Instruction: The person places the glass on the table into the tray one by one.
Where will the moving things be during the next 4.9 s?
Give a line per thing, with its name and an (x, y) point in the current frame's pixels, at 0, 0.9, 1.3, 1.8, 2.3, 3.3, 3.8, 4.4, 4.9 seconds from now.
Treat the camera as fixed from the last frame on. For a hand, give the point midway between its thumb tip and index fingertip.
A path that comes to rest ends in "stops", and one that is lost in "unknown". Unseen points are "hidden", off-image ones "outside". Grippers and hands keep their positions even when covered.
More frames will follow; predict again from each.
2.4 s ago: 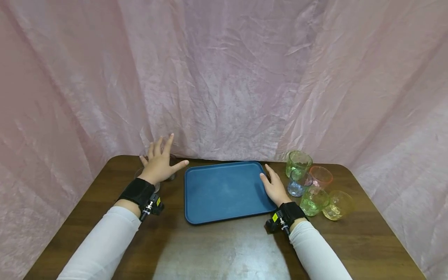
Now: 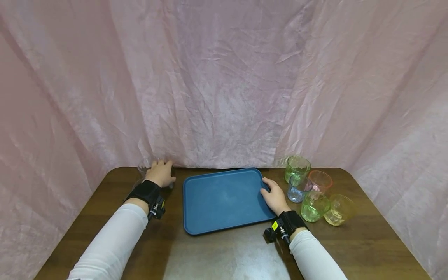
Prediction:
dark gray glass: (169, 179) (172, 178) (174, 177) (182, 172) (193, 177) stops
left hand: (173, 170) (177, 172) (180, 172) (188, 170) (199, 174) (200, 177) (199, 173) stops

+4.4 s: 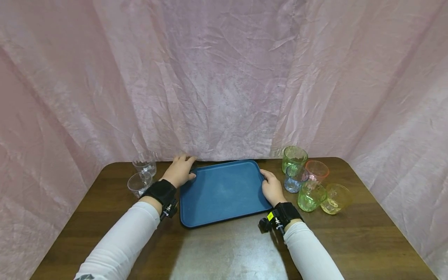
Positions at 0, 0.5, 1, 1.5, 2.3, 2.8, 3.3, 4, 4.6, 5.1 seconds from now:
clear glass: (145, 167) (145, 167) (145, 167) (145, 167) (145, 167) (149, 165) (150, 165) (149, 162) (159, 145) (173, 139)
left hand: (195, 166) (194, 166) (196, 165) (179, 149) (153, 158) (152, 160) (151, 161) (152, 160) (164, 146) (174, 139)

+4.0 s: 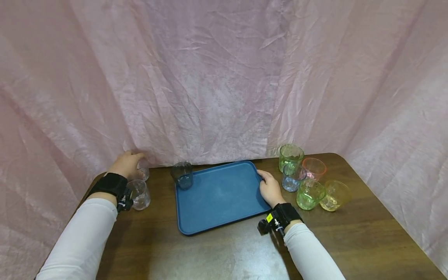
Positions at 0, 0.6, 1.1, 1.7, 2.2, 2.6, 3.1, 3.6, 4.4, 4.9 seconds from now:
clear glass: (141, 169) (150, 151) (163, 145) (174, 162) (184, 178) (189, 187) (189, 192) (187, 192) stops
left hand: (146, 166) (157, 151) (167, 143) (180, 161) (190, 180) (194, 190) (194, 194) (193, 192) (192, 189) (192, 187)

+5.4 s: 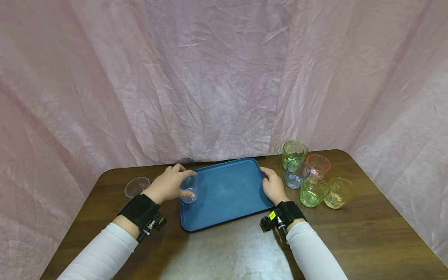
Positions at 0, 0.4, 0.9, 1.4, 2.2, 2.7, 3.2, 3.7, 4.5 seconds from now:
left hand: (195, 185) (194, 185) (191, 185) (174, 167) (147, 179) (146, 182) (147, 183) (148, 187) (151, 176)

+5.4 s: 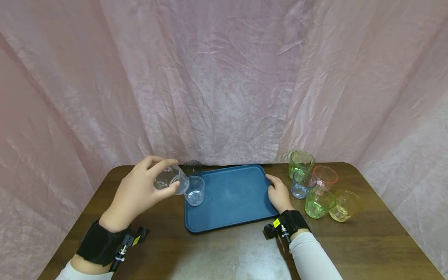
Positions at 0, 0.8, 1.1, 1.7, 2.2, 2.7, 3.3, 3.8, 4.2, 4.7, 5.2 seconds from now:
clear glass: (171, 180) (194, 207) (195, 211) stops
left hand: (177, 173) (201, 206) (203, 210) (205, 214) (204, 211) (203, 209) (172, 173) (171, 180) (183, 179) (185, 183) (183, 184)

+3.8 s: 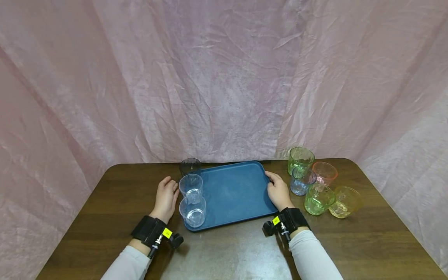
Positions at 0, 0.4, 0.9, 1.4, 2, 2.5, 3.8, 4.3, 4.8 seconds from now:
blue glass: (302, 182) (302, 182) (302, 182) (302, 182) (302, 182) (302, 182) (293, 187) (287, 187) (276, 175)
left hand: (169, 178) (181, 177) (183, 181) stops
right hand: (265, 176) (266, 176) (266, 176) (266, 176) (269, 157) (296, 166) (288, 172) (280, 175) (272, 163)

